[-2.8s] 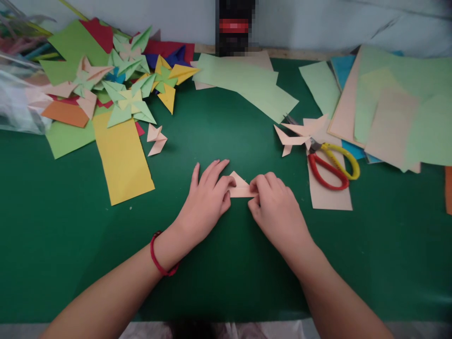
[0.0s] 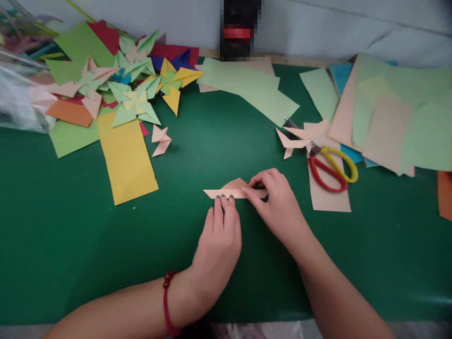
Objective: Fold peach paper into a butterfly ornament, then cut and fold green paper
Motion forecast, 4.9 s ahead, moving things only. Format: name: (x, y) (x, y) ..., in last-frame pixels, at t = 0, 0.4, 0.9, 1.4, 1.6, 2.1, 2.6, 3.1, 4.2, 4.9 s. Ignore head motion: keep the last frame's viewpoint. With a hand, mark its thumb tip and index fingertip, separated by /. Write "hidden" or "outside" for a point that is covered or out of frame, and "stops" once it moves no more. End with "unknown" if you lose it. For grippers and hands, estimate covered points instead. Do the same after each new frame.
folded peach paper butterfly piece: (236, 190) (237, 191) (240, 189) (234, 174) (242, 180) (238, 194) (230, 188) (231, 186) (232, 183) (232, 181)
left hand: (229, 224)/(234, 205) (237, 225)/(233, 203) (239, 220)/(222, 195) (232, 183)/(224, 195) (245, 192)/(239, 193) (247, 198)/(238, 204) (239, 188)/(238, 186) (240, 190)/(239, 187) (237, 184)/(245, 185) (236, 184)/(246, 186)
right hand: (248, 188)/(250, 189) (248, 189)/(249, 193) (250, 187)/(252, 192) (268, 170)/(272, 157) (253, 181)/(252, 185) (252, 191)/(252, 185) (247, 204)/(237, 203) (249, 199)/(242, 198) (245, 189)/(248, 189) (246, 185)/(251, 183)

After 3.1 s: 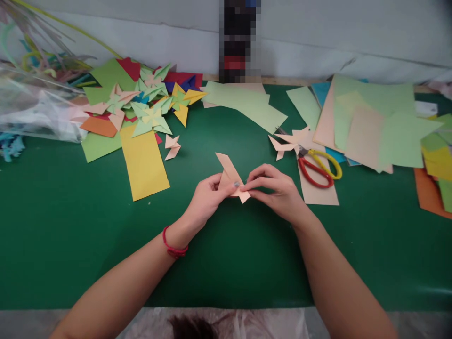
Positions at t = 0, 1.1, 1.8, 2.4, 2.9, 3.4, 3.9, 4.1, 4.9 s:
folded peach paper butterfly piece: (232, 181) (233, 177) (233, 176) (233, 176) (232, 176) (233, 176) (235, 174) (236, 175) (240, 173)
right hand: (247, 191)/(241, 190) (244, 182)/(246, 182) (244, 179)/(248, 178) (244, 180)/(248, 178) (243, 178)/(246, 182) (244, 179)/(244, 183) (247, 179)/(248, 183) (244, 181)/(247, 186) (245, 180)/(250, 188)

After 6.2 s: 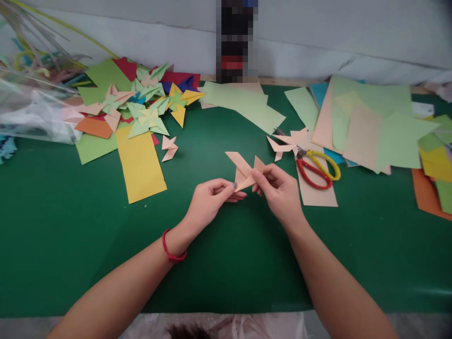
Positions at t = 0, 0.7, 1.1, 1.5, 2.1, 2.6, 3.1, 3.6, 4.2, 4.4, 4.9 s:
folded peach paper butterfly piece: (246, 174) (240, 178) (235, 181) (235, 181) (234, 182) (234, 182) (235, 181) (241, 177) (242, 175) (243, 175) (237, 179)
left hand: (239, 184)/(241, 189) (244, 189)/(244, 187) (245, 190)/(245, 193) (244, 189)/(244, 196) (245, 192)/(244, 192) (245, 192)/(245, 192) (244, 189)/(244, 195) (243, 189)/(239, 196) (239, 185)/(236, 197) (236, 183)/(238, 196) (242, 186)/(242, 193)
right hand: (254, 173)/(255, 182) (249, 179)/(250, 186) (245, 183)/(246, 189) (245, 183)/(246, 190) (244, 185)/(244, 191) (243, 185)/(245, 190) (242, 185)/(245, 189) (247, 181)/(252, 188) (248, 180)/(253, 186) (248, 179)/(253, 186) (242, 184)/(245, 189)

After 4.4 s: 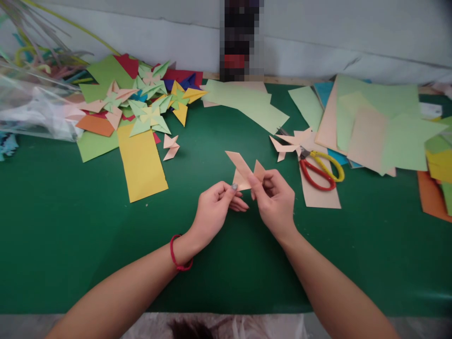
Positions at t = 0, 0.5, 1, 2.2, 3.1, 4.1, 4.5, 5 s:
folded peach paper butterfly piece: (245, 175) (239, 179) (240, 180) (241, 178) (245, 175) (243, 178) (239, 180) (233, 181)
left hand: (238, 183)/(240, 197) (244, 186)/(245, 193) (240, 183)/(245, 196) (247, 190)/(245, 197) (243, 185)/(240, 196) stops
right hand: (251, 179)/(255, 186) (244, 184)/(248, 189) (242, 186)/(249, 194) (245, 183)/(253, 194) (249, 180)/(256, 193) (246, 181)/(255, 193) (247, 181)/(252, 193) (241, 186)/(246, 193)

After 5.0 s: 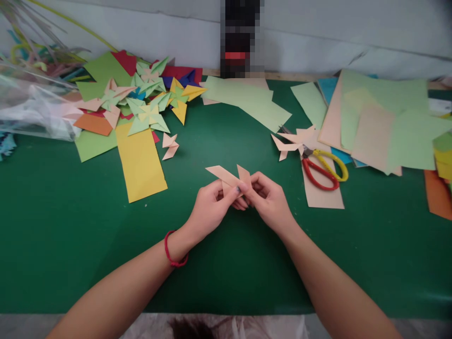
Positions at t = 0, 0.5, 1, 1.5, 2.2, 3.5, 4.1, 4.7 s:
folded peach paper butterfly piece: (233, 182) (235, 181) (238, 183) (239, 182) (252, 172) (245, 192) (238, 187) (238, 185)
left hand: (244, 187)/(240, 200) (246, 190)/(245, 196) (248, 194)/(249, 200) (247, 190)/(246, 198) (227, 173)/(236, 179) (238, 180)/(239, 180) (232, 177)/(235, 180) (234, 179)/(236, 178)
right hand: (241, 186)/(247, 194) (244, 185)/(252, 197) (245, 185)/(253, 194) (245, 188)/(254, 193) (255, 173)/(261, 183) (249, 187)/(245, 184) (246, 197)/(234, 194) (249, 190)/(238, 190)

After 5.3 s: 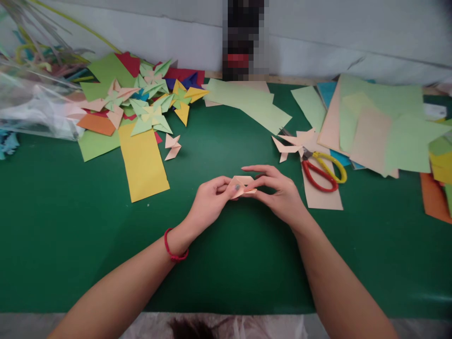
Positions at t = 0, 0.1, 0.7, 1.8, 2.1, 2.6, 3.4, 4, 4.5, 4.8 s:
right hand: (248, 191)/(245, 191) (247, 189)/(247, 189) (245, 186)/(248, 184) (245, 186)/(247, 187) (246, 186)/(248, 187) (247, 185)/(251, 180) (253, 186)/(253, 187) (250, 185)/(252, 187) (249, 187)/(260, 177) (248, 188)/(260, 178)

